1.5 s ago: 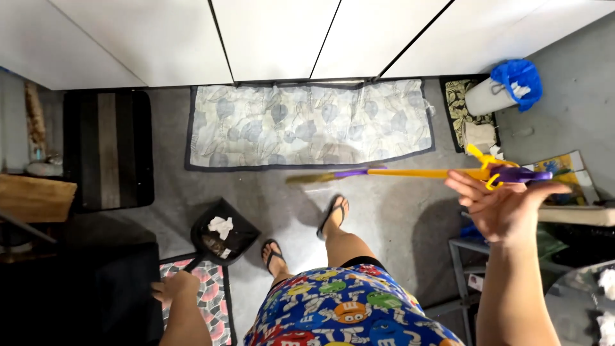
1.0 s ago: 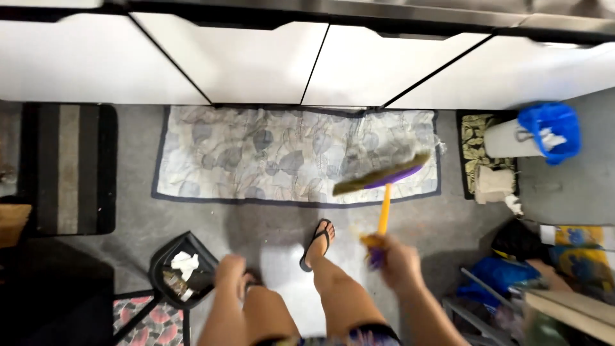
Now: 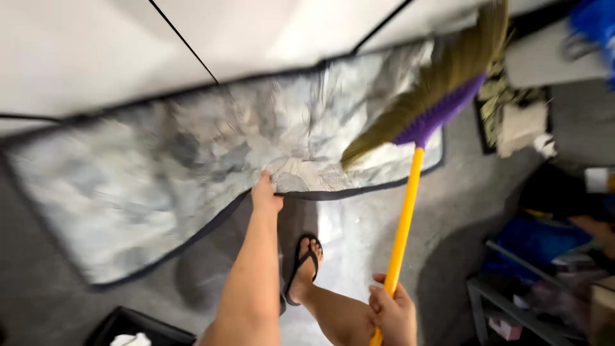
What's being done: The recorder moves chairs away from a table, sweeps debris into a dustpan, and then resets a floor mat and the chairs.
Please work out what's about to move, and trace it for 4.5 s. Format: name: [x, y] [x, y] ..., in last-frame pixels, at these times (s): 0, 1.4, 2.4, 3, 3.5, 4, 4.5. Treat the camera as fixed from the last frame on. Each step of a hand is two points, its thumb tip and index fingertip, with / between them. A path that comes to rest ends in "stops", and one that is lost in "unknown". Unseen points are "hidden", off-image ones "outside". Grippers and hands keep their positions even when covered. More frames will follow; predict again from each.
yellow and purple broom: [418, 156] outside outside outside outside outside outside
long grey leaf-patterned mat: [240, 149] outside outside outside outside outside outside
right hand: [373, 288]/[375, 278] outside outside outside outside outside outside

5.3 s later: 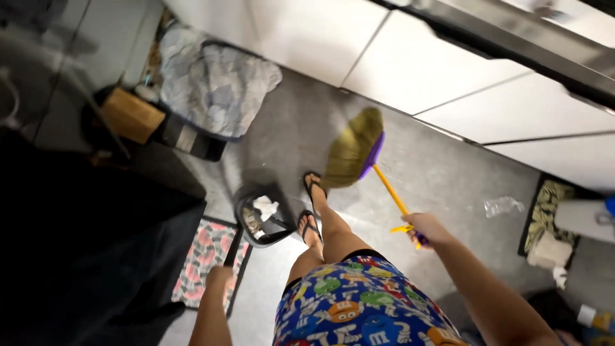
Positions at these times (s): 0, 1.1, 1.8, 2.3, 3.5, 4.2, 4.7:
yellow and purple broom: [377, 170] [481, 199] [466, 230] [467, 229] [444, 321] [550, 217] [587, 221]
black long-handled dustpan: [262, 219] [329, 183] [378, 130] [392, 155] [437, 171] [441, 158] [438, 159]
clear plastic wrapper: [503, 206] [503, 206] [503, 206] [503, 206] [503, 206] [491, 184] [423, 149]
left hand: [231, 269]/[230, 274] [313, 228]/[309, 233] [337, 171]/[334, 170] [371, 186]/[365, 190] [459, 160]/[458, 158] [469, 152]/[466, 152] [460, 152]/[457, 152]
right hand: [403, 217]/[408, 227] [486, 243]/[492, 251] [481, 291]/[480, 296] [468, 279]/[464, 274] [452, 332]/[455, 332] [517, 237]/[510, 238] [613, 326]/[596, 310]

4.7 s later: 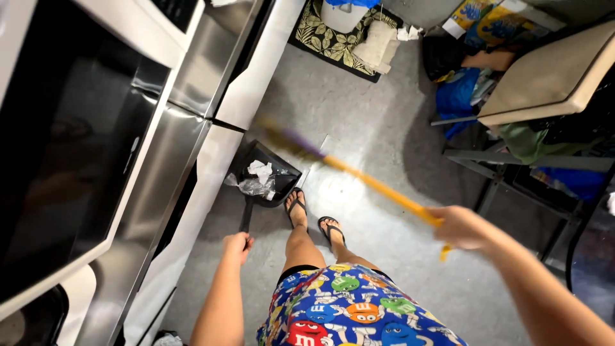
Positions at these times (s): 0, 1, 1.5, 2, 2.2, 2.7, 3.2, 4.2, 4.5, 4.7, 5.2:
yellow and purple broom: [333, 162] [337, 157] [297, 165] [297, 189] [348, 139] [296, 232] [371, 155] [384, 208] [318, 292] [303, 331] [393, 263]
black long-handled dustpan: [261, 178] [230, 215] [222, 238] [222, 237] [220, 237] [238, 250] [259, 283] [254, 322] [252, 339] [250, 344] [261, 345]
clear plastic wrapper: [250, 185] [240, 211] [242, 229] [237, 230] [238, 228] [244, 234] [253, 264] [250, 276] [251, 277] [252, 279] [256, 283]
left hand: [248, 234]/[249, 235] [240, 276]/[240, 278] [237, 278]/[237, 277] [238, 285]/[239, 285] [240, 282]/[240, 280] [249, 285]/[249, 285] [262, 321]/[262, 322] outside outside/[255, 343] outside/[250, 344] outside
right hand: [440, 236]/[426, 210] [446, 217]/[437, 195] [341, 214]/[343, 213] [421, 221]/[401, 201] [428, 198]/[424, 186] [384, 251]/[371, 243] [410, 205]/[416, 205] [429, 263]/[433, 264] [356, 339]/[354, 330] outside/[368, 341] [418, 320]/[421, 323]

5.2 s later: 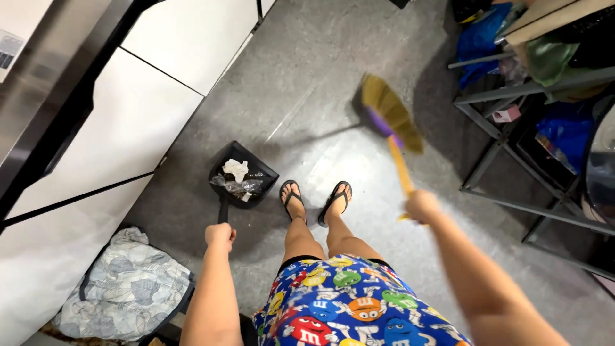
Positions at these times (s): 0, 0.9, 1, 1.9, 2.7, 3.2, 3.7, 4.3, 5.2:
yellow and purple broom: [393, 146] [397, 75] [388, 66] [304, 220] [292, 213] [296, 287] [281, 318] [287, 301] [287, 301]
black long-handled dustpan: [240, 179] [237, 221] [241, 239] [287, 278] [294, 312] [283, 321] [270, 326] stops
clear plastic wrapper: [237, 186] [238, 234] [244, 254] [288, 299] outside outside hidden hidden outside
left hand: [228, 228]/[229, 225] [254, 308]/[253, 308] [270, 326]/[270, 326] [312, 338]/[310, 335] outside outside outside outside/[263, 341] [186, 276]/[201, 278]
right hand: [409, 206]/[411, 210] [441, 157]/[447, 161] [411, 141]/[418, 147] [397, 264]/[378, 249] [329, 342]/[335, 345] outside outside [210, 283]/[214, 285] [191, 268]/[194, 272]

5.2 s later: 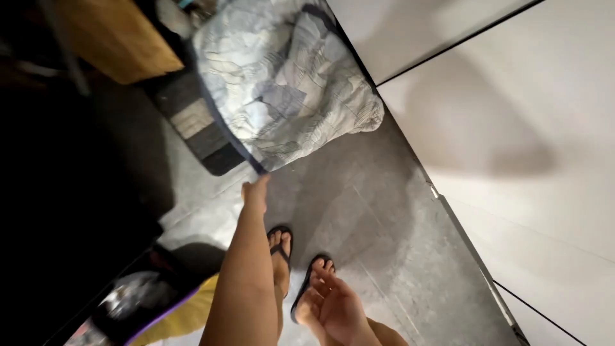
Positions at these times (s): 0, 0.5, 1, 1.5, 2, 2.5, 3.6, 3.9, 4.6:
long grey leaf-patterned mat: [283, 82] [286, 69] [443, 262] outside outside outside outside outside [393, 243]
left hand: [268, 174]/[248, 182] [318, 161]/[317, 156] outside unknown
right hand: [332, 275]/[317, 267] [330, 279]/[315, 275] [569, 336]/[469, 283] outside outside outside outside outside outside

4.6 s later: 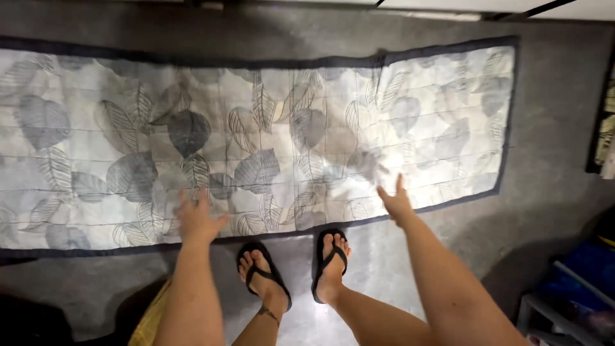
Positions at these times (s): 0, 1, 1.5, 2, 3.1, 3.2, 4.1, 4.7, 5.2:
yellow and purple broom: [154, 317] [154, 317] [154, 317] outside outside outside hidden hidden hidden
left hand: [230, 218]/[202, 185] [282, 272]/[244, 242] outside outside unknown
right hand: [377, 187]/[403, 173] [331, 249]/[335, 212] unknown

